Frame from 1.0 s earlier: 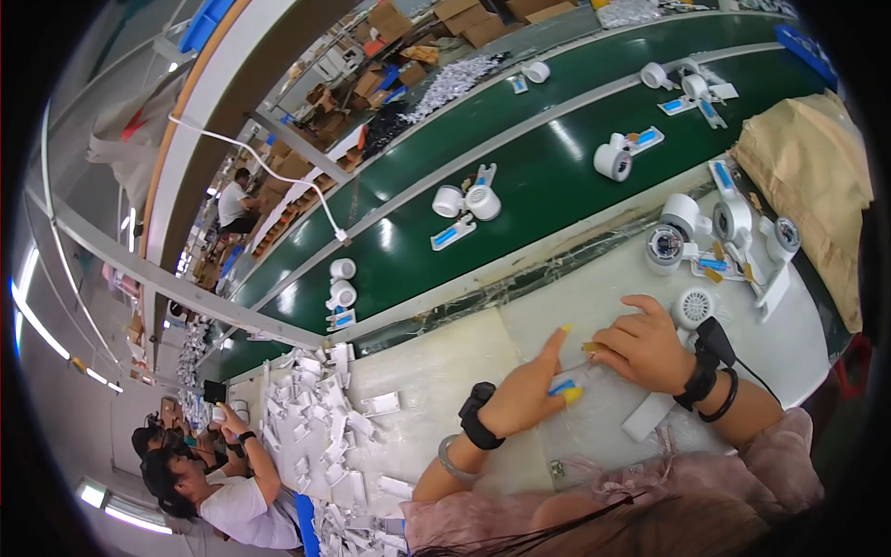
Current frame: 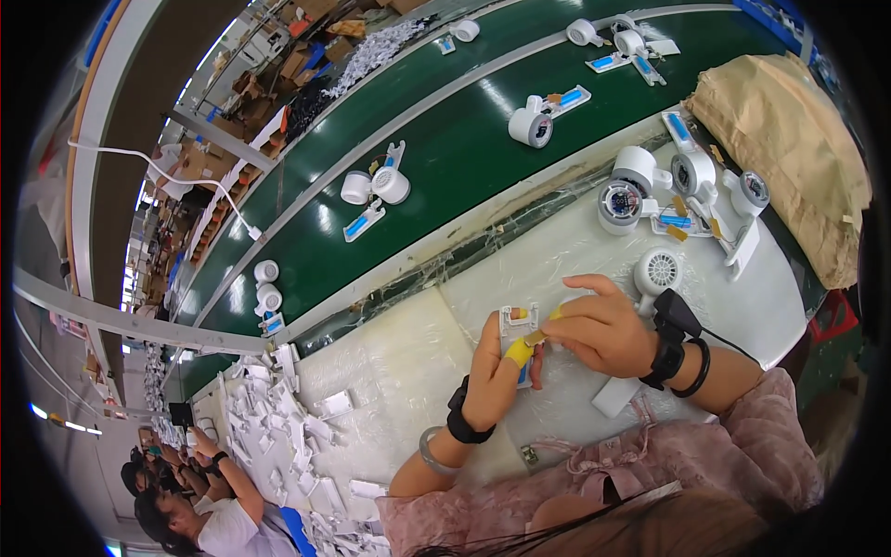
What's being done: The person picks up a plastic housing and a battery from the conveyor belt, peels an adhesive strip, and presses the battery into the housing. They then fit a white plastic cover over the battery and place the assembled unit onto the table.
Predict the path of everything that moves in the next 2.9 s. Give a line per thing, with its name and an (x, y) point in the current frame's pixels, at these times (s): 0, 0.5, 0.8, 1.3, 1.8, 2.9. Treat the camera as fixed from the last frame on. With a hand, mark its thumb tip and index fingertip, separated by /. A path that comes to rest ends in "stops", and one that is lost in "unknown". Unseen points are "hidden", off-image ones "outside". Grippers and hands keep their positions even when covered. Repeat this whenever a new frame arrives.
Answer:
white fan housing with blue battery: (522, 341) (530, 341) (534, 342) (537, 342) (526, 339) (290, 280)
left hand: (522, 344)/(528, 316) (532, 355)/(536, 320) (537, 356)/(540, 321) (545, 352)/(542, 318) (521, 335)/(530, 320) (346, 258)/(333, 254)

